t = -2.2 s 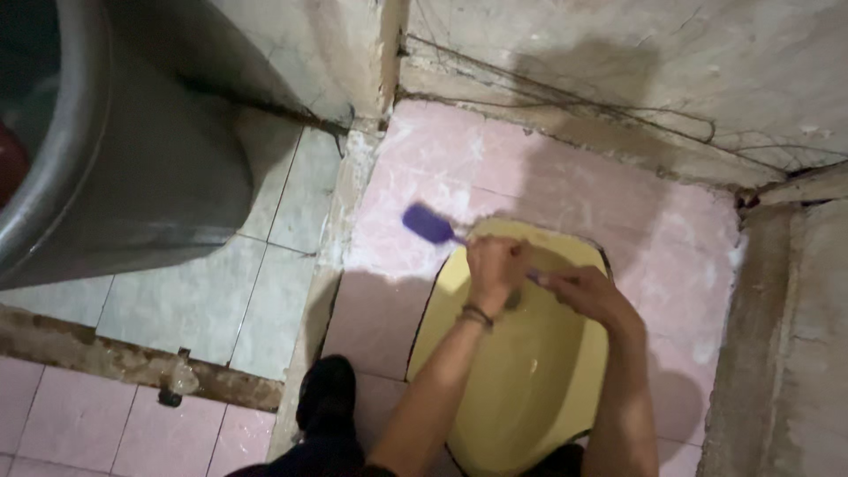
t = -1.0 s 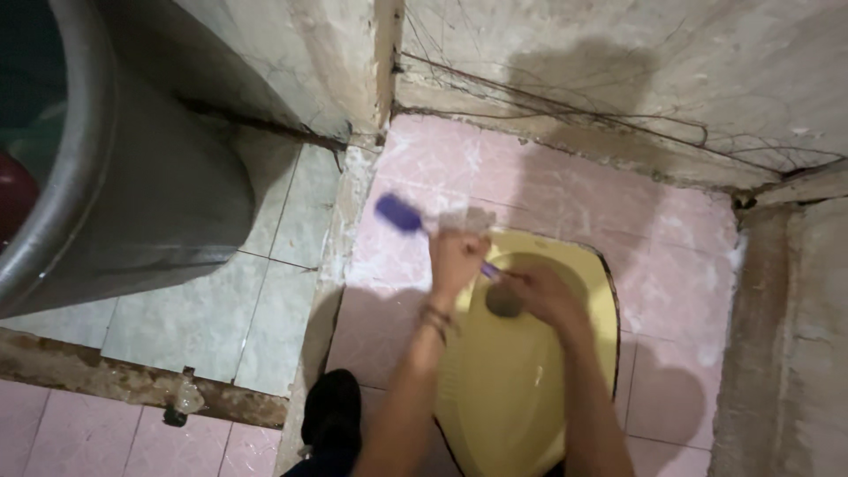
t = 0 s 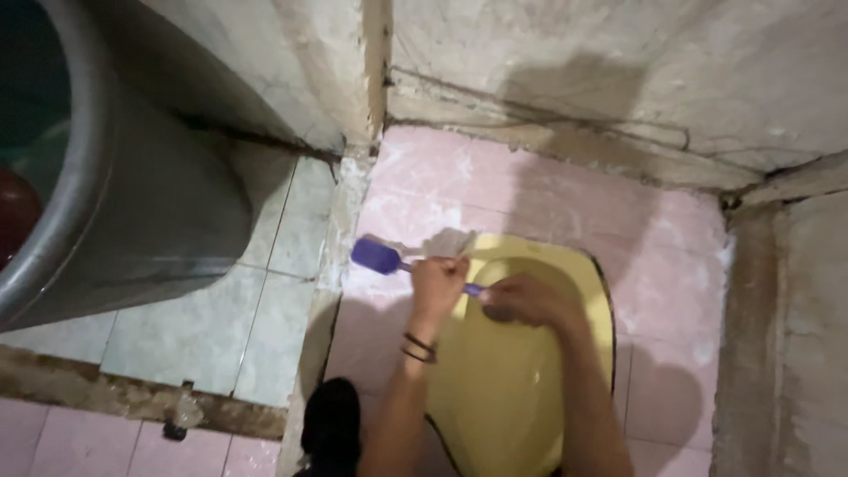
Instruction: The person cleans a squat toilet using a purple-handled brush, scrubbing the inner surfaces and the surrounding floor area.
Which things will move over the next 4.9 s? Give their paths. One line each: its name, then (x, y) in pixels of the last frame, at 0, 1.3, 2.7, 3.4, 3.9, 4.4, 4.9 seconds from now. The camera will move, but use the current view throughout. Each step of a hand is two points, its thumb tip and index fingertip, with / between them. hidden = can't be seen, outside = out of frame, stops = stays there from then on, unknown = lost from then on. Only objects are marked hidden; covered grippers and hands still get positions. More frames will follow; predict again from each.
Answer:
purple toilet brush: (419, 272) (469, 280) (533, 254) (533, 264) (486, 224) (517, 222) (535, 228)
left hand: (465, 257)/(461, 275) (522, 278)/(512, 289) (570, 279)/(547, 286) (570, 297)/(558, 293) (483, 242)/(481, 232) (448, 251)/(452, 256) (446, 248)/(452, 253)
right hand: (490, 297)/(502, 315) (539, 315)/(540, 328) (559, 313)/(556, 324) (552, 331)/(545, 339) (494, 272)/(484, 291) (503, 265)/(501, 274) (501, 257)/(497, 272)

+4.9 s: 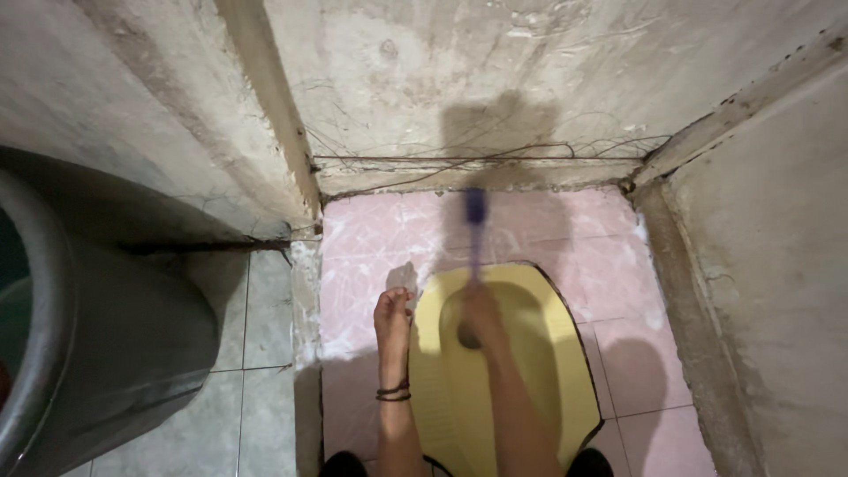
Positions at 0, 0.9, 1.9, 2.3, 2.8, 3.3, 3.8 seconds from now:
purple toilet brush: (476, 249) (450, 249) (489, 245) (472, 244) (463, 243) (479, 244) (467, 243)
left hand: (401, 292)/(408, 294) (410, 290)/(417, 293) (429, 285)/(435, 286) (390, 286)/(397, 289) (393, 287)/(400, 289) (415, 286)/(419, 286) (413, 286)/(419, 286)
right hand: (454, 284)/(457, 298) (466, 306)/(465, 303) (484, 286)/(483, 297) (468, 282)/(465, 294) (469, 278)/(467, 296) (480, 274)/(480, 295) (464, 279)/(467, 300)

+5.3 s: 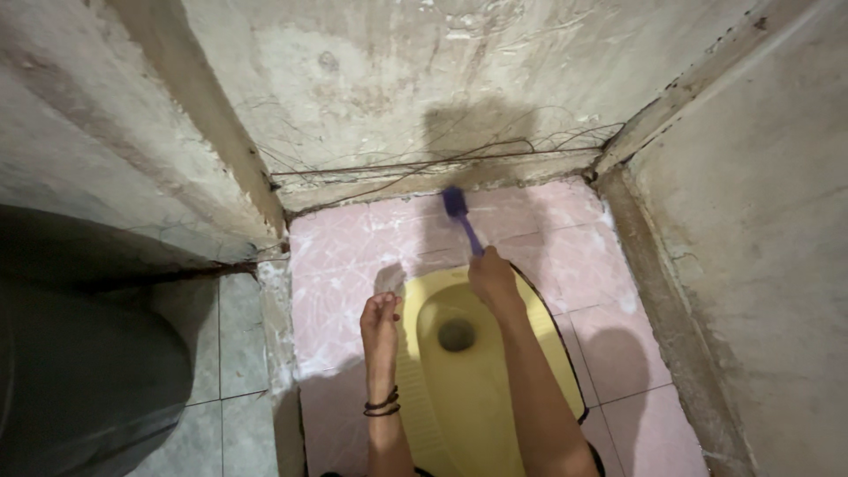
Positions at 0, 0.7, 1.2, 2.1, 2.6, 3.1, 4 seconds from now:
purple toilet brush: (472, 237) (478, 240) (431, 243) (456, 241) (396, 249) (406, 248) (414, 250)
left hand: (391, 299)/(396, 298) (381, 296)/(388, 300) (391, 295)/(397, 298) (364, 301)/(371, 302) stops
right hand: (473, 256)/(480, 260) (473, 266)/(474, 262) (457, 272)/(460, 261) (452, 271)/(455, 268) (409, 278)/(413, 273) (421, 283)/(423, 276) (423, 292)/(434, 286)

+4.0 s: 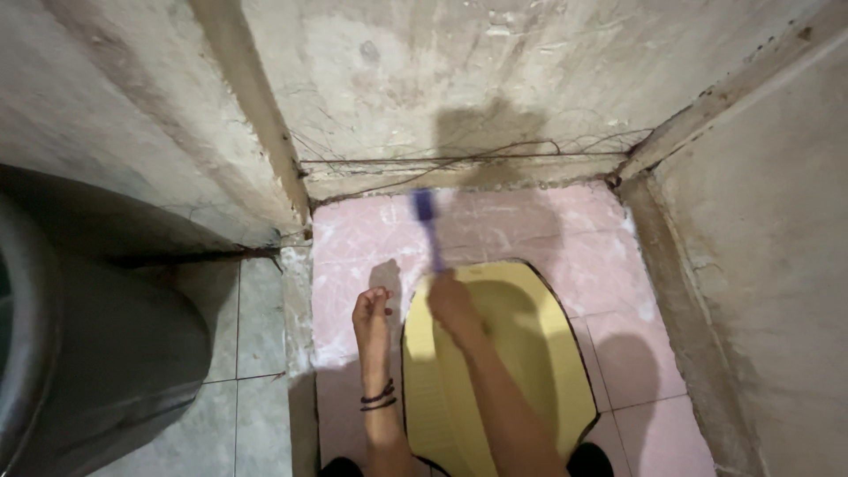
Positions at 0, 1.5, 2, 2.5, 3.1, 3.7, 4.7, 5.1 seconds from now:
purple toilet brush: (433, 244) (526, 248) (501, 244) (462, 252) (428, 250) (351, 262) (373, 250) (377, 248)
left hand: (381, 293)/(387, 295) (430, 287)/(436, 289) (415, 285)/(421, 288) (407, 284)/(414, 289) (362, 296)/(367, 295) (371, 284)/(376, 292) (372, 286)/(363, 289) (387, 280)/(376, 287)
right hand: (440, 286)/(451, 281) (520, 283)/(533, 285) (502, 287)/(504, 291) (474, 305)/(479, 306) (434, 306)/(434, 304) (390, 319)/(382, 307) (460, 248)/(465, 246) (479, 253)/(483, 254)

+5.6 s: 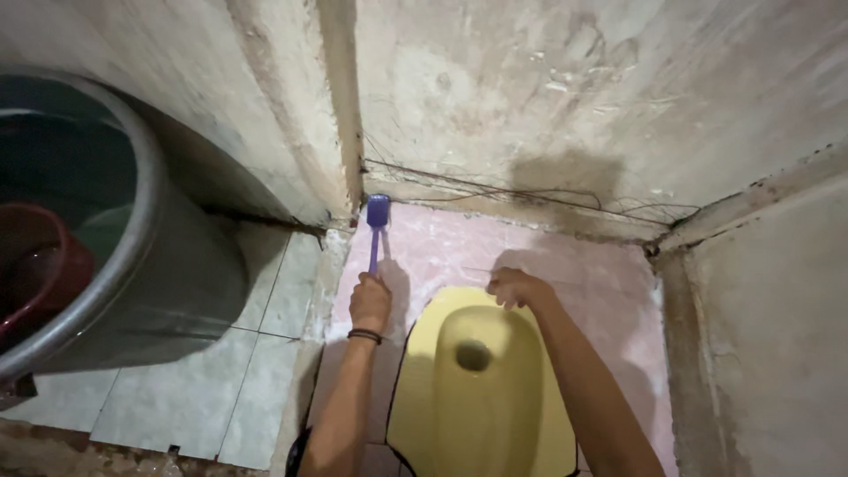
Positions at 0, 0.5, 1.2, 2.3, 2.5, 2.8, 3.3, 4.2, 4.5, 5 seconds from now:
purple toilet brush: (375, 248) (405, 255) (397, 257) (450, 271) (432, 264) (420, 277) (411, 285) (370, 276) (389, 272) (451, 278)
left hand: (382, 282)/(377, 287) (403, 286)/(394, 291) (403, 291)/(395, 295) (437, 294)/(429, 300) (434, 299)/(427, 305) (417, 307)/(413, 318) (410, 317)/(397, 325) (384, 311)/(375, 316) (398, 311)/(387, 312) (435, 304)/(426, 304)
right hand: (491, 294)/(491, 288) (475, 295)/(479, 297) (476, 298)/(477, 299) (514, 325)/(515, 321) (527, 299)/(529, 311) (512, 291)/(518, 305) (481, 284)/(488, 292) (468, 287)/(473, 285) (474, 292)/(477, 281) (485, 295)/(489, 289)

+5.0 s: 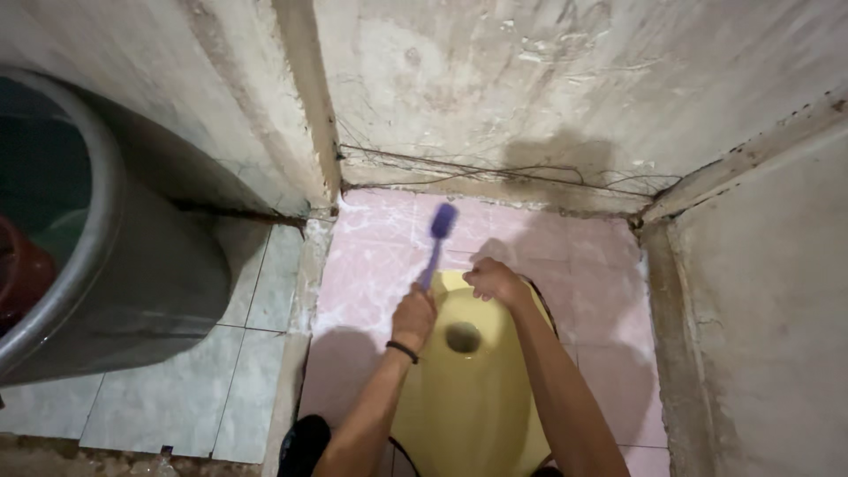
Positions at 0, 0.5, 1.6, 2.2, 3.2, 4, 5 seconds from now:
purple toilet brush: (432, 260) (417, 246) (413, 248) (375, 256) (357, 268) (420, 273) (421, 259)
left hand: (417, 286)/(408, 287) (421, 277)/(412, 282) (415, 282)/(404, 286) (380, 290)/(371, 298) (366, 310)/(360, 316) (415, 313)/(407, 315) (409, 286)/(405, 294)
right hand: (466, 275)/(471, 268) (481, 271)/(490, 276) (529, 266)/(523, 253) (481, 256)/(475, 262) (466, 252)/(459, 249) (488, 280)/(490, 282) (477, 283)/(479, 283)

